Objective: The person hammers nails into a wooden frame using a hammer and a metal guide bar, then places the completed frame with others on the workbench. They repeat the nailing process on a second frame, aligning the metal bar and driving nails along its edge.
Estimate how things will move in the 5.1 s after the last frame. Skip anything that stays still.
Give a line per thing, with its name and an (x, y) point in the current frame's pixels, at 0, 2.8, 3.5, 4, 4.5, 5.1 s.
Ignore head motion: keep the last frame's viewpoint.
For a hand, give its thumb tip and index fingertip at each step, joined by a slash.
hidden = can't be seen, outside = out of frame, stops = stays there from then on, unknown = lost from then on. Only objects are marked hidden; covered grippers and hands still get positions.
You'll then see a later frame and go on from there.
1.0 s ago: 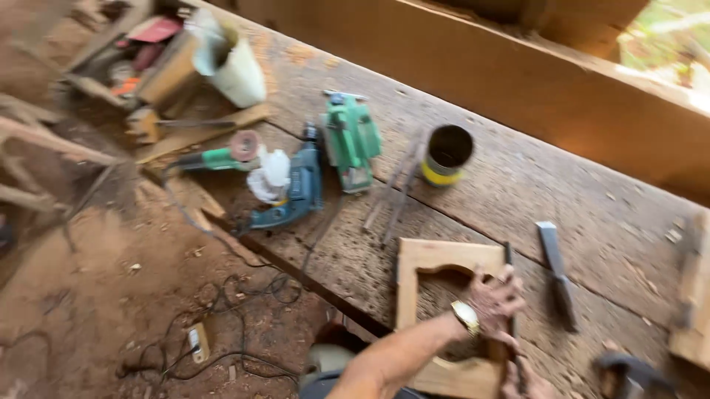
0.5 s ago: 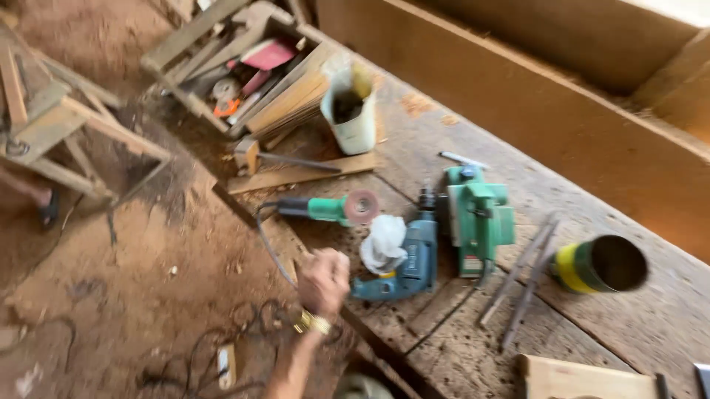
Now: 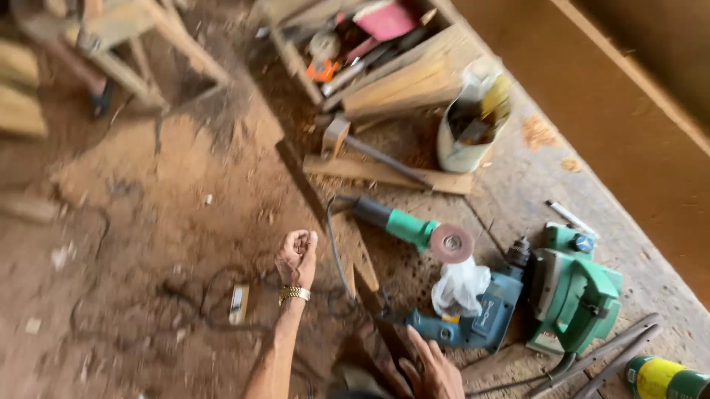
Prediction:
small metal nail punch: hidden hidden hidden outside (494, 397) outside
right hand: (408, 364)/(413, 330) (300, 327)/(292, 330) unknown

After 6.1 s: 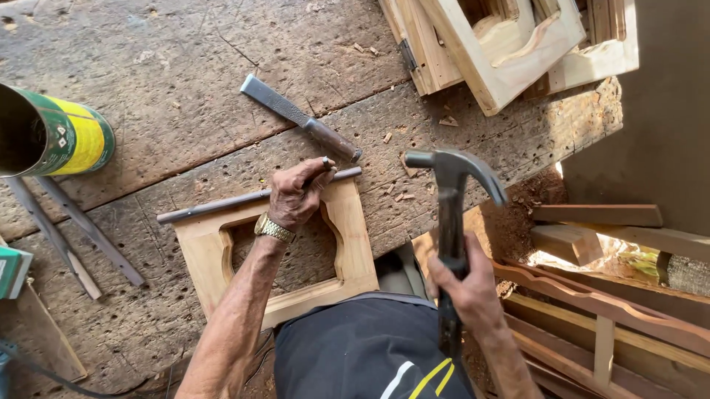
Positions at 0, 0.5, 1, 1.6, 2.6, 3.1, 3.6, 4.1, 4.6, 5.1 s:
wooden frame with dark edge strip: (277, 250) (273, 249) (273, 253) (269, 258) (265, 254) (259, 251) (255, 272) (262, 276) (258, 279) (253, 274)
claw hammer: (450, 227) (424, 237) (400, 219) (378, 200) (376, 207) (388, 200) (404, 232) (383, 251) (340, 250) (327, 244)
small metal nail punch: (323, 168) (327, 167) (324, 175) hidden (321, 171) (312, 168) (286, 164) (226, 183) (240, 188) (243, 189)
left hand: (331, 173)/(332, 162) (332, 174)/(332, 161) (327, 169)/(329, 158) (323, 177)/(324, 166) (323, 168)/(322, 161) (316, 173)/(316, 164) (298, 161)/(295, 156) (241, 191)/(235, 181) (250, 195)/(247, 187) (254, 198)/(249, 187)
right hand: (426, 263)/(436, 246) (406, 286)/(437, 219) (397, 262)/(404, 217) (391, 240)/(382, 199) (386, 252)/(383, 206) (394, 255)/(392, 212) (404, 277)/(414, 238) (385, 306)/(387, 257) (343, 303)/(343, 255) (333, 297)/(327, 252)

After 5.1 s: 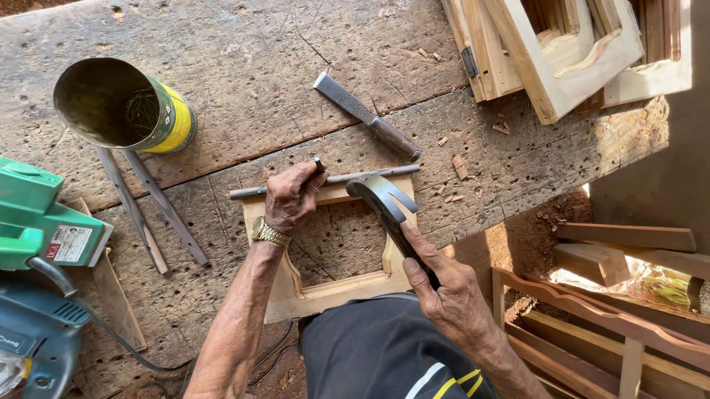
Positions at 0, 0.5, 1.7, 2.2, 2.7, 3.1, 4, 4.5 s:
wooden frame with dark edge strip: (331, 244) (338, 246) (330, 260) (335, 252) (330, 247) (329, 248) (323, 263) (335, 248)
claw hammer: (396, 224) (402, 212) (383, 214) (405, 212) (392, 215) (386, 213) (375, 214) (424, 232)
small metal nail punch: (317, 166) (328, 177) (321, 184) (308, 169) (315, 166) (322, 176) (314, 188) (243, 160)
left hand: (325, 176)/(323, 165) (332, 177)/(331, 168) (318, 177)/(322, 166) (317, 172)/(314, 166) (323, 175)/(321, 165) (326, 174)/(325, 167) (315, 178)/(316, 169) (256, 168)/(251, 157)
right hand: (408, 270)/(406, 227) (414, 270)/(413, 224) (401, 248)/(385, 200) (412, 263)/(418, 211) (407, 262)/(405, 217) (397, 258)/(393, 213) (393, 253)/(385, 202) (431, 279)/(434, 231)

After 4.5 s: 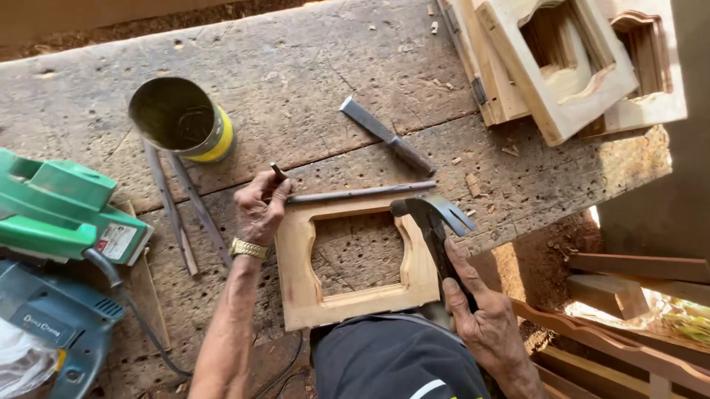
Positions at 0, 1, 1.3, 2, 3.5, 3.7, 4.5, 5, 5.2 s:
wooden frame with dark edge strip: (356, 255) (380, 259) (382, 259) (382, 260) (370, 256) (366, 266) (385, 254) (457, 333) (496, 348)
claw hammer: (439, 244) (388, 243) (385, 238) (375, 233) (377, 231) (438, 244) (583, 242) stops
small metal nail punch: (277, 173) (310, 201) (312, 201) (314, 203) (299, 200) (292, 207) hidden hidden hidden
left hand: (287, 181)/(284, 170) (317, 207)/(314, 197) (319, 207)/(315, 196) (318, 206)/(316, 197) (300, 207)/(299, 200) (298, 213)/(294, 205) (340, 270)/(310, 274) outside/(310, 374) (381, 386)/outside
right hand: (445, 287)/(449, 243) (406, 292)/(402, 247) (402, 286)/(397, 243) (392, 279)/(383, 238) (392, 277)/(384, 232) (440, 285)/(454, 239) (421, 249)/(448, 220) (537, 301)/(550, 282) (579, 315)/(572, 300)

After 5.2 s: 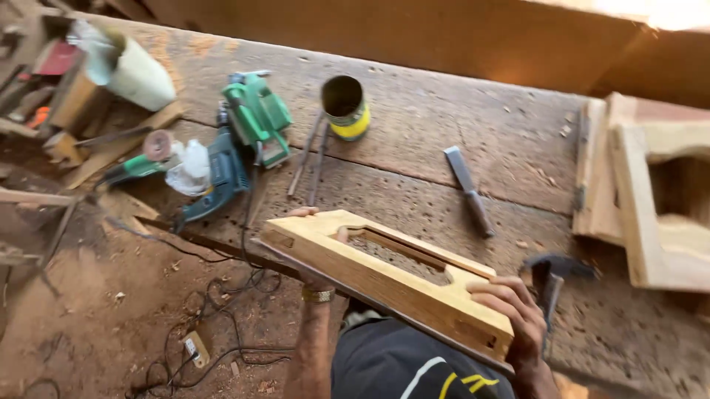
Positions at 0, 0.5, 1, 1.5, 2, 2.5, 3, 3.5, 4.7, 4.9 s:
wooden frame with dark edge strip: (388, 279) (373, 270) (391, 268) (395, 261) (404, 257) (404, 229) (532, 183) (548, 185) (539, 185) (508, 199)
pale wooden frame: (679, 202) (679, 202) (679, 202) (679, 202) (679, 202) (679, 202) (679, 202) (679, 202) (679, 202) outside
left hand: (311, 249)/(273, 226) (334, 217)/(293, 195) (371, 212)/(343, 179) (379, 207)/(352, 174) (399, 200)/(371, 160) (399, 188)/(382, 159) (374, 234)/(363, 223) (513, 192)/(489, 197) (522, 208)/(489, 202) (483, 222)/(458, 214)
right hand: (470, 314)/(472, 299) (445, 336)/(445, 318) (397, 334)/(406, 331) (387, 327)/(394, 327) (410, 341)/(413, 331) (441, 299)/(462, 277) (625, 243)/(574, 228) (633, 235)/(591, 221) (662, 222)/(692, 220) (652, 201)/(687, 192)

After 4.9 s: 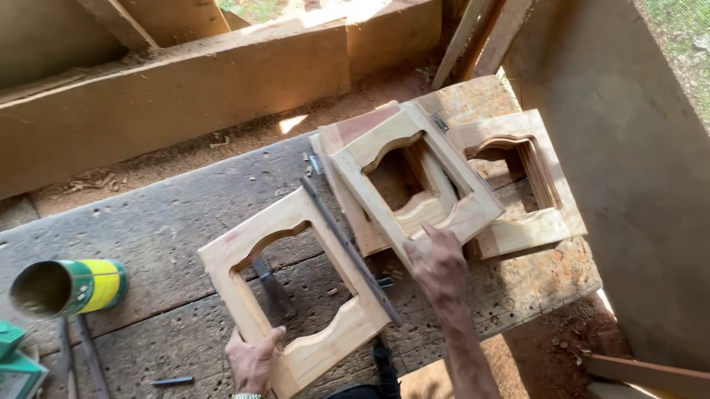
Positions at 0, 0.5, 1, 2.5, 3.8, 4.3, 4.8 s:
wooden frame with dark edge strip: (297, 288) (249, 319) (250, 324) (179, 280) (165, 238) (220, 229) (161, 217)
pale wooden frame: (416, 183) (369, 228) (327, 289) (381, 303) (479, 249) stops
wooden frame with reddish rail: (366, 172) (366, 172) (366, 172) (366, 172) (373, 179) (332, 284) outside
left hand: (281, 330)/(258, 327) (234, 373)/(213, 359) (238, 383)/(213, 377) (162, 324)/(141, 314) (176, 375)/(155, 364) (223, 283)/(222, 264) (192, 292)/(165, 248)
right hand: (404, 245)/(426, 223) (380, 237)/(396, 225) (314, 293)/(329, 258) (359, 289)/(370, 247) (333, 218)/(350, 215) unknown

